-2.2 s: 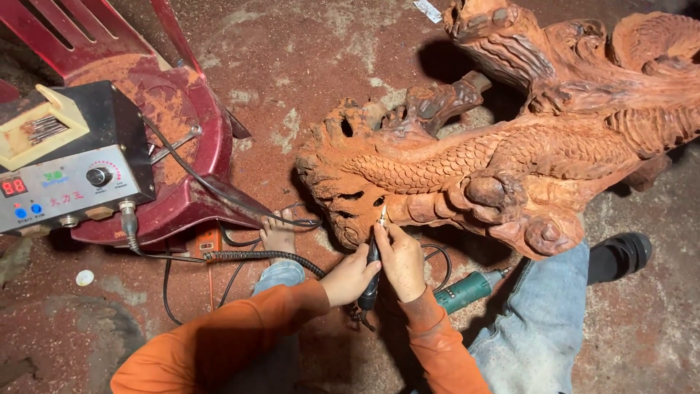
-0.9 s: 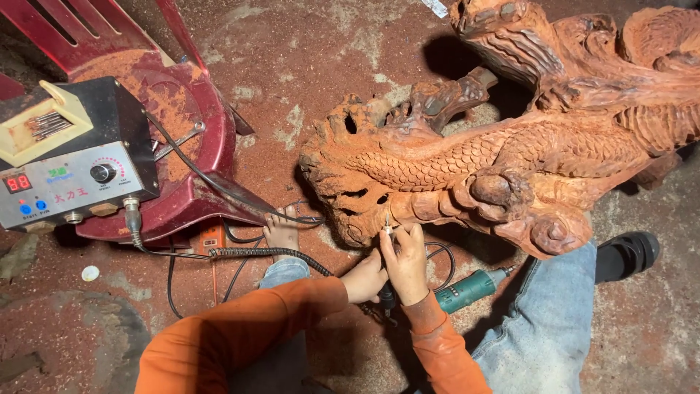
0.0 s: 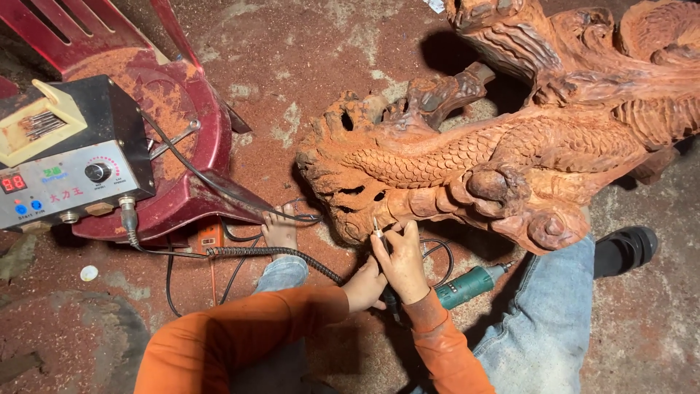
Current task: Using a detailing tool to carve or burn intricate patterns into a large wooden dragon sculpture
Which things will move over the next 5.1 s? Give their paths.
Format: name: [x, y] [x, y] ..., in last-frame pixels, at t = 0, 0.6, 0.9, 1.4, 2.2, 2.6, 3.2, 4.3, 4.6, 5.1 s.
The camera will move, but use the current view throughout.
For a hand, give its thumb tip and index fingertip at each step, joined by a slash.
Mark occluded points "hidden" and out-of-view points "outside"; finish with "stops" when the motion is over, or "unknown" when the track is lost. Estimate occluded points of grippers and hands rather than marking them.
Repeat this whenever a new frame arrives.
black rotary carving handpiece: [386, 278] [386, 280] [388, 278] [386, 280] [379, 276] [376, 275] [381, 275] [365, 256] [367, 259] [375, 269]
left hand: [387, 273]/[376, 260] [392, 272]/[377, 256] [391, 272]/[377, 251] [387, 275]/[374, 256] [383, 273]/[371, 258] [379, 274]/[370, 261] [384, 275]/[374, 262] [370, 253]/[368, 258] [372, 255]/[372, 258] [384, 265]/[370, 236]
right hand: [371, 238]/[384, 249] [369, 242]/[380, 248] [372, 241]/[381, 245] [370, 243]/[380, 248] [377, 237]/[382, 246] [377, 237]/[381, 247] [384, 237]/[386, 246] [372, 211]/[356, 231] [371, 215]/[359, 238] [377, 224]/[366, 243]

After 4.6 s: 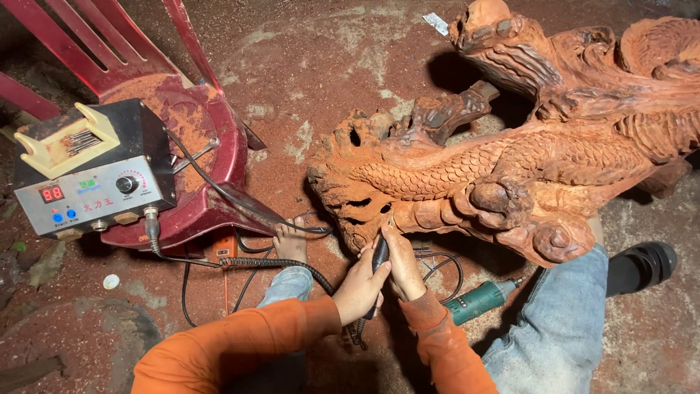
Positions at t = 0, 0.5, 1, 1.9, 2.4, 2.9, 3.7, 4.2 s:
black rotary carving handpiece: [378, 265] [387, 276] [392, 279] [399, 279] [413, 255] [402, 246] [406, 282] [414, 284]
left hand: [384, 261]/[384, 265] [395, 271]/[382, 244] [399, 273]/[387, 253] [406, 276]/[398, 267] unknown
right hand: [383, 222]/[371, 245] [389, 232]/[378, 251] [392, 235]/[381, 254] [396, 238]/[386, 259] [411, 230]/[403, 247] [401, 222]/[393, 229] [390, 236]/[387, 256] [396, 241]/[394, 258]

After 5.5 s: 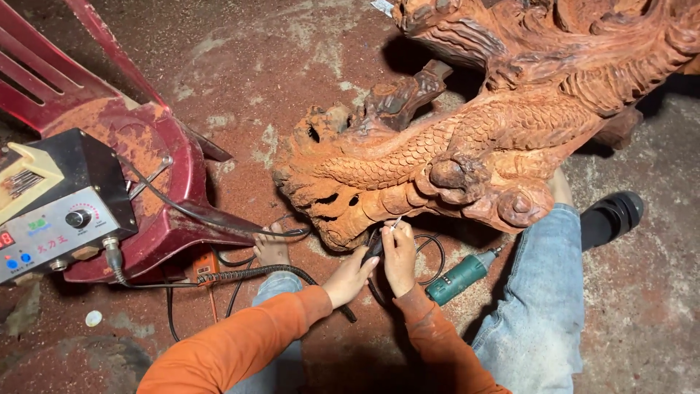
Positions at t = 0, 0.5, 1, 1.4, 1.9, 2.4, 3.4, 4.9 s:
black rotary carving handpiece: [373, 254] [394, 260] [398, 261] [395, 262] [385, 264] [377, 264] [377, 252] [397, 257]
left hand: [374, 259]/[375, 260] [397, 252]/[399, 253] [399, 256]/[401, 249] [394, 258]/[395, 250] [384, 261]/[381, 252] [382, 260]/[373, 248] [381, 260]/[376, 261] [400, 265]/[396, 252]
right hand: [385, 229]/[380, 236] [401, 221]/[400, 228] [402, 218]/[407, 229] [394, 221]/[400, 233] [385, 224]/[393, 238] [377, 228]/[383, 238] [386, 223]/[386, 233] [401, 220]/[410, 234]

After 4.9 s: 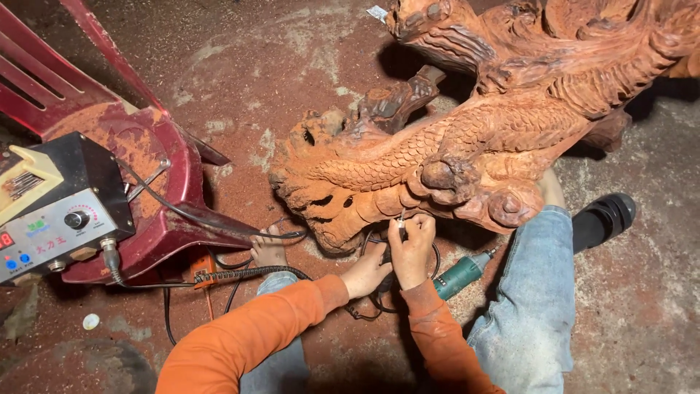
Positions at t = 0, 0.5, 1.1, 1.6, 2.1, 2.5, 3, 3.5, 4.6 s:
black rotary carving handpiece: [388, 259] [389, 258] [388, 259] [383, 258] [381, 261] [379, 259] [379, 257] [377, 254] [375, 251]
left hand: [392, 268]/[388, 254] [388, 262]/[385, 239] [388, 263]/[387, 243] [386, 262]/[382, 249] [380, 258]/[379, 251] stops
right hand: [391, 222]/[400, 237] [384, 221]/[395, 232] [385, 219]/[396, 232] [380, 217]/[391, 231] [375, 217]/[385, 229] [370, 217]/[382, 229] [371, 213]/[383, 227] [378, 209]/[385, 227] [379, 210]/[381, 232]

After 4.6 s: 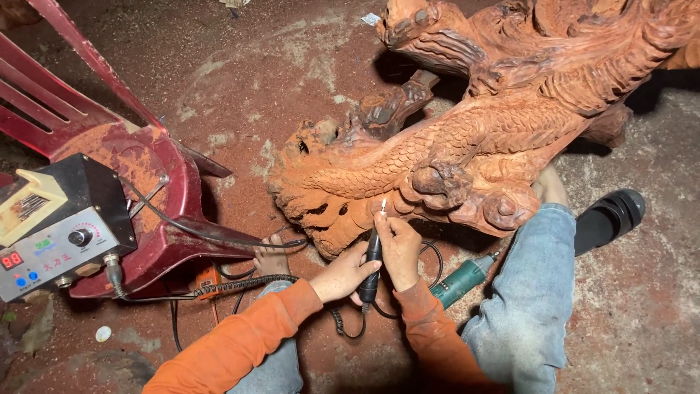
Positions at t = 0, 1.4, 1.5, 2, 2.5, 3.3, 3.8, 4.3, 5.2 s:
black rotary carving handpiece: [373, 257] [325, 298] [324, 300] [322, 282] [322, 281] [334, 287] [339, 281] [352, 280] [410, 264]
left hand: [375, 264]/[374, 259] [331, 306]/[332, 297] [329, 312]/[330, 304] [324, 300]/[327, 276] [327, 295]/[327, 281] [339, 290]/[336, 285] [348, 293]/[344, 282] [361, 290]/[360, 274] [416, 273]/[413, 251]
right hand: [376, 216]/[379, 239] [335, 265]/[335, 277] [330, 272]/[334, 276] [447, 371]/[446, 373] [394, 323]/[370, 331] [527, 342]/[504, 339] unknown

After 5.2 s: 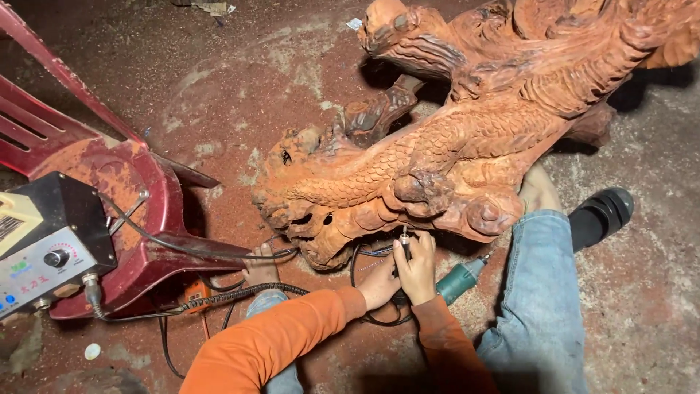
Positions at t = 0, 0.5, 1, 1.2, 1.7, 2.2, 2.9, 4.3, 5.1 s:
black rotary carving handpiece: [401, 268] [402, 269] [396, 269] [396, 269] [392, 271] [391, 272] [393, 274] [390, 274] [382, 272]
left hand: [407, 277]/[404, 255] [406, 275]/[404, 253] [402, 274]/[400, 251] [400, 274]/[397, 250] [395, 275]/[395, 253] [394, 278]/[393, 255] [397, 274]/[395, 268] [396, 276]/[394, 259] [392, 274]/[389, 264]
right hand: [394, 243]/[399, 249] [394, 240]/[401, 253] [385, 242]/[397, 254] [382, 242]/[395, 252] [379, 241]/[391, 248] [375, 244]/[390, 250] [379, 246]/[390, 248] [377, 247]/[386, 248] [367, 248]/[378, 250]

